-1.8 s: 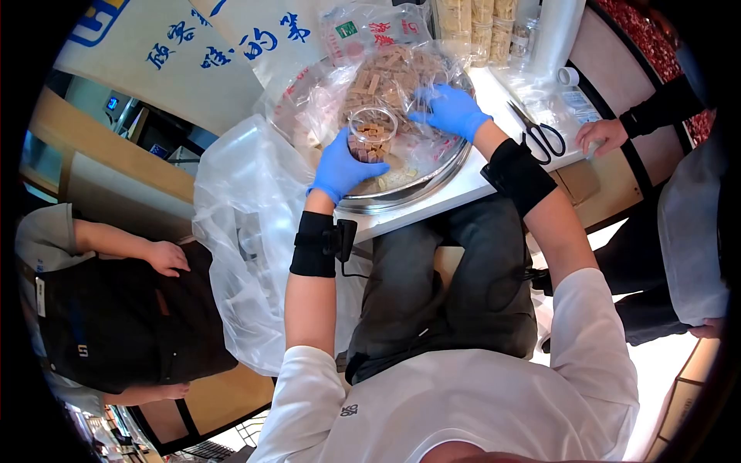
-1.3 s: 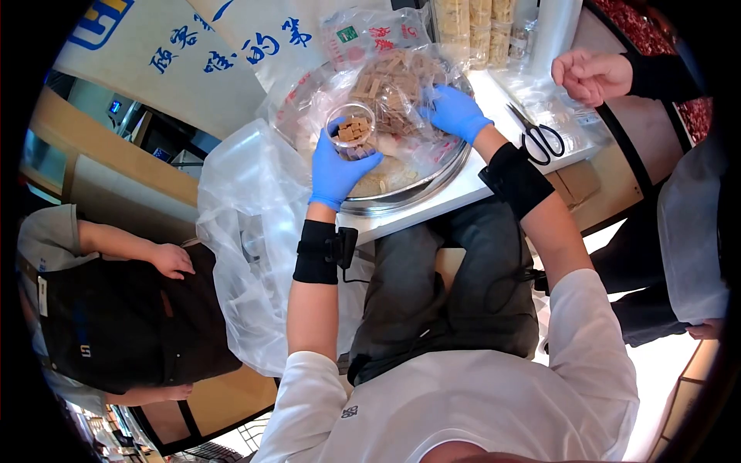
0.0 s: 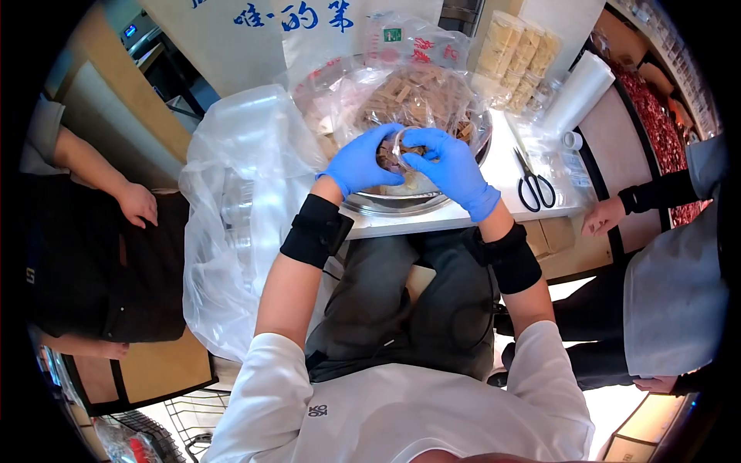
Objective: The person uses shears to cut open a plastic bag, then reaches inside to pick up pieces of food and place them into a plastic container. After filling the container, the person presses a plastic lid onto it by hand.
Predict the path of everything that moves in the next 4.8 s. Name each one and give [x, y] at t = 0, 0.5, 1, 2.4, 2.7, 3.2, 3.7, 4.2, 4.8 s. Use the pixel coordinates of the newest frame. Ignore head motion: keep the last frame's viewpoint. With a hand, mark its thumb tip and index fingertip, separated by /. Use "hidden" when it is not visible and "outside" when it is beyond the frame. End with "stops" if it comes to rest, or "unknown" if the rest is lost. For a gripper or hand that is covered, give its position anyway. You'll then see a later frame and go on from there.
bunch of brown snack sticks: [411, 148] [408, 140] [424, 156] [428, 162] [431, 163] [429, 169] [431, 168] [426, 155] [422, 137]
left hand: [404, 176]/[401, 126] [401, 170]/[394, 122] [403, 175]/[402, 125] [408, 179]/[413, 129] [408, 178]/[413, 129] [404, 179]/[417, 135] [400, 179]/[415, 136] [401, 174]/[409, 127] [410, 170]/[398, 121]
right hand: [408, 155]/[406, 136] [414, 143]/[411, 129] [422, 161]/[419, 148] [427, 164]/[423, 149] [426, 166]/[427, 149] [420, 177]/[423, 164] [420, 177]/[417, 168] [423, 161]/[418, 147] [424, 140]/[423, 126]

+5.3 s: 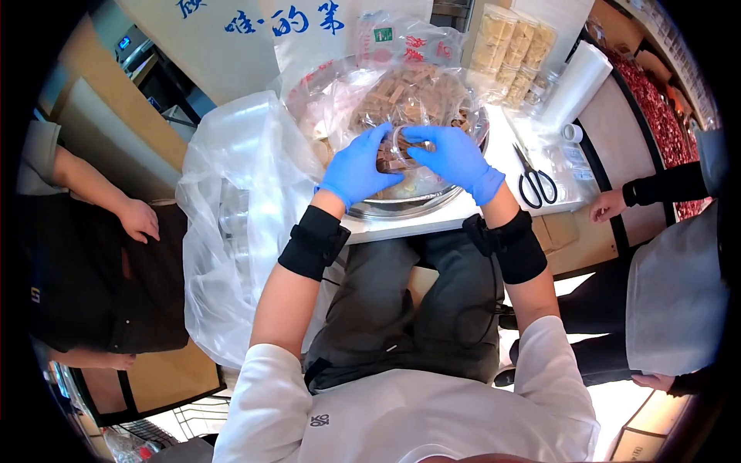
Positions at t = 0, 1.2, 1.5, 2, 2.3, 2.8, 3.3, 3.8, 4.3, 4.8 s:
clear plastic jar: [396, 152] [373, 132] [377, 139] [384, 148] [380, 146] [379, 149] [383, 148] [378, 142] [397, 151] [396, 150]
bunch of brown snack sticks: hidden hidden hidden hidden hidden hidden hidden hidden [469, 121] [402, 141]
left hand: [401, 173]/[389, 122] [396, 152]/[359, 116] [400, 154]/[369, 107] [401, 152]/[386, 123] [397, 152]/[386, 124] [390, 158]/[367, 139] [400, 155]/[381, 128] [405, 159]/[368, 119] [407, 174]/[389, 120] [405, 172]/[391, 120]
right hand: [414, 148]/[402, 135] [447, 129]/[444, 130] [435, 132]/[444, 136] [431, 144]/[442, 131] [436, 141]/[442, 132] [438, 141]/[444, 135] [444, 126]/[451, 120] [445, 124]/[453, 118] [461, 120]/[467, 114] [403, 145]/[400, 133]

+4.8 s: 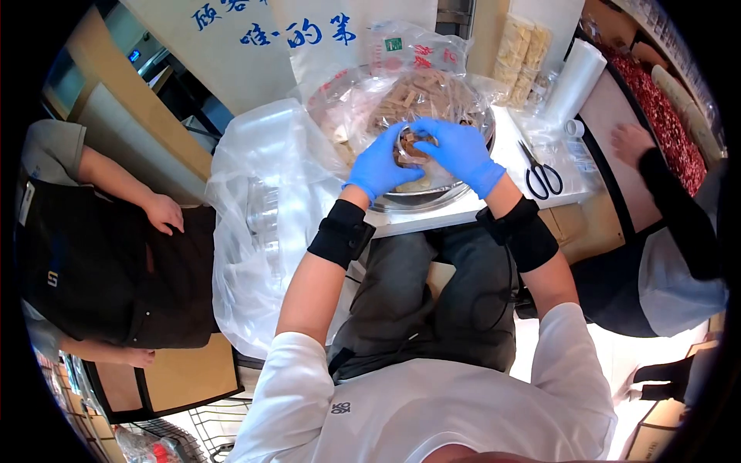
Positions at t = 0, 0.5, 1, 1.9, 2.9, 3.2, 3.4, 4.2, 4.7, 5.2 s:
bunch of brown snack sticks: hidden hidden hidden hidden hidden hidden hidden [412, 127] [407, 142] [406, 139]
right hand: [419, 142]/[415, 132] [426, 140]/[424, 137] [431, 165]/[431, 156] [429, 141]/[417, 135] [455, 145]/[459, 139] [451, 143]/[457, 134] [454, 139]/[458, 132] [419, 128]/[419, 113] [407, 144]/[399, 134] [410, 137]/[407, 124]

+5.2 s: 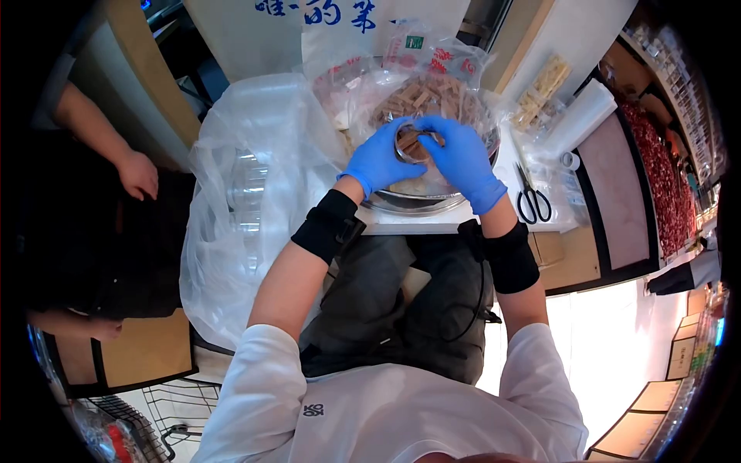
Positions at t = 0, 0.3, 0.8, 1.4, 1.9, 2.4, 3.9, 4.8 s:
left hand: [423, 165]/[409, 119] [423, 166]/[411, 118] [425, 174]/[417, 124] [427, 173]/[418, 124] [429, 175]/[421, 127] [430, 175]/[421, 123] [428, 166]/[422, 135] [426, 164]/[417, 127]
right hand: [422, 139]/[421, 124] [427, 140]/[425, 128] [434, 154]/[427, 145] [427, 152]/[421, 141] [421, 155]/[413, 145] [428, 151]/[418, 145] [454, 147]/[455, 139] [460, 150]/[466, 138]

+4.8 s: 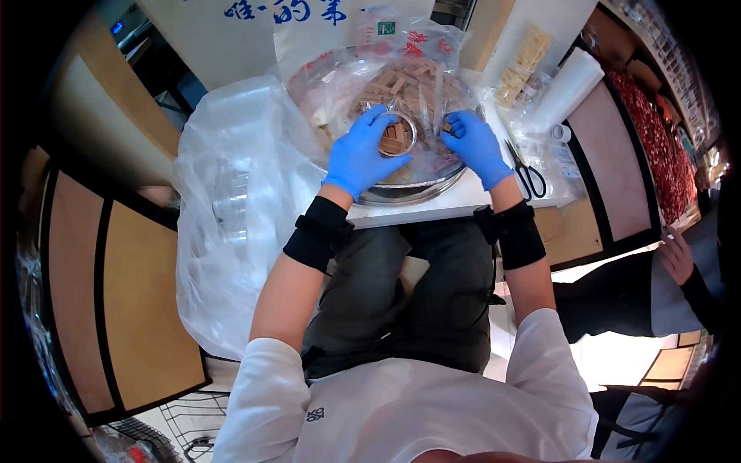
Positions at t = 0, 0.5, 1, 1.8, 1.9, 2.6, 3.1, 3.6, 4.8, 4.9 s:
bunch of brown snack sticks: [448, 127] [402, 129] [399, 131] [400, 118] [406, 112] [405, 122] [398, 121] [390, 126] hidden hidden
left hand: [407, 152]/[394, 114] [409, 156]/[391, 111] [411, 154]/[388, 105] [408, 159]/[394, 116] [410, 156]/[393, 113] [410, 153]/[385, 110] [411, 152]/[383, 102] [407, 150]/[383, 108] [404, 143]/[407, 122] [403, 144]/[407, 125]
right hand: [443, 133]/[449, 120] [412, 134]/[406, 118] [399, 133]/[393, 124] [410, 116]/[412, 108] [409, 116]/[412, 105] [409, 124]/[409, 115] [402, 124]/[401, 113] [403, 123]/[404, 120] [441, 127]/[437, 129] [440, 122]/[439, 122]

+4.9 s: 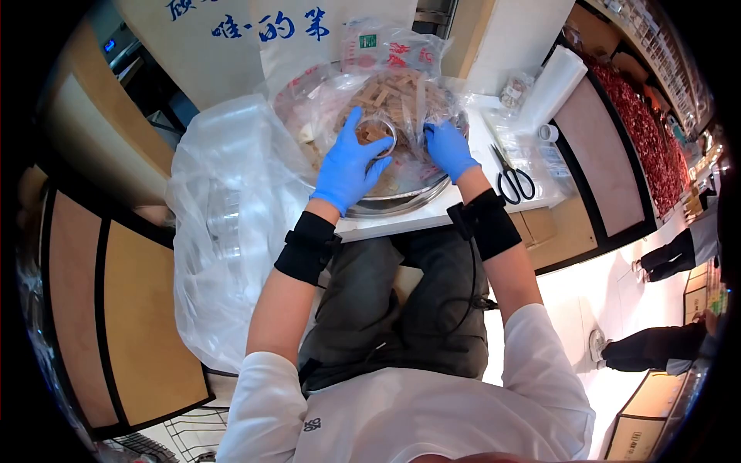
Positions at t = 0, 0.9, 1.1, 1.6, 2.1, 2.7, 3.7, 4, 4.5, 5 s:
clear plastic jar: [375, 138] [373, 144] [374, 142] [377, 150] [381, 155] [381, 150] [374, 149] [374, 144] [378, 144] [382, 146]
bunch of brown snack sticks: hidden hidden hidden hidden [428, 132] [440, 124] [378, 147] [379, 145] [380, 149] [383, 151]
left hand: [387, 156]/[389, 137] [391, 160]/[365, 124] [388, 159]/[366, 125] [397, 171]/[366, 132] [400, 179]/[376, 137] [397, 168]/[375, 136] [390, 165]/[367, 124] [389, 164]/[367, 149] [394, 165]/[375, 126] [396, 167]/[378, 127]
right hand: [423, 131]/[423, 132] [420, 137]/[421, 131] [418, 135]/[419, 127] [419, 138]/[420, 135] [420, 134]/[421, 128] [426, 124]/[432, 118] [383, 148]/[381, 137] [392, 141]/[386, 135] [422, 132]/[424, 126] [427, 141]/[431, 136]

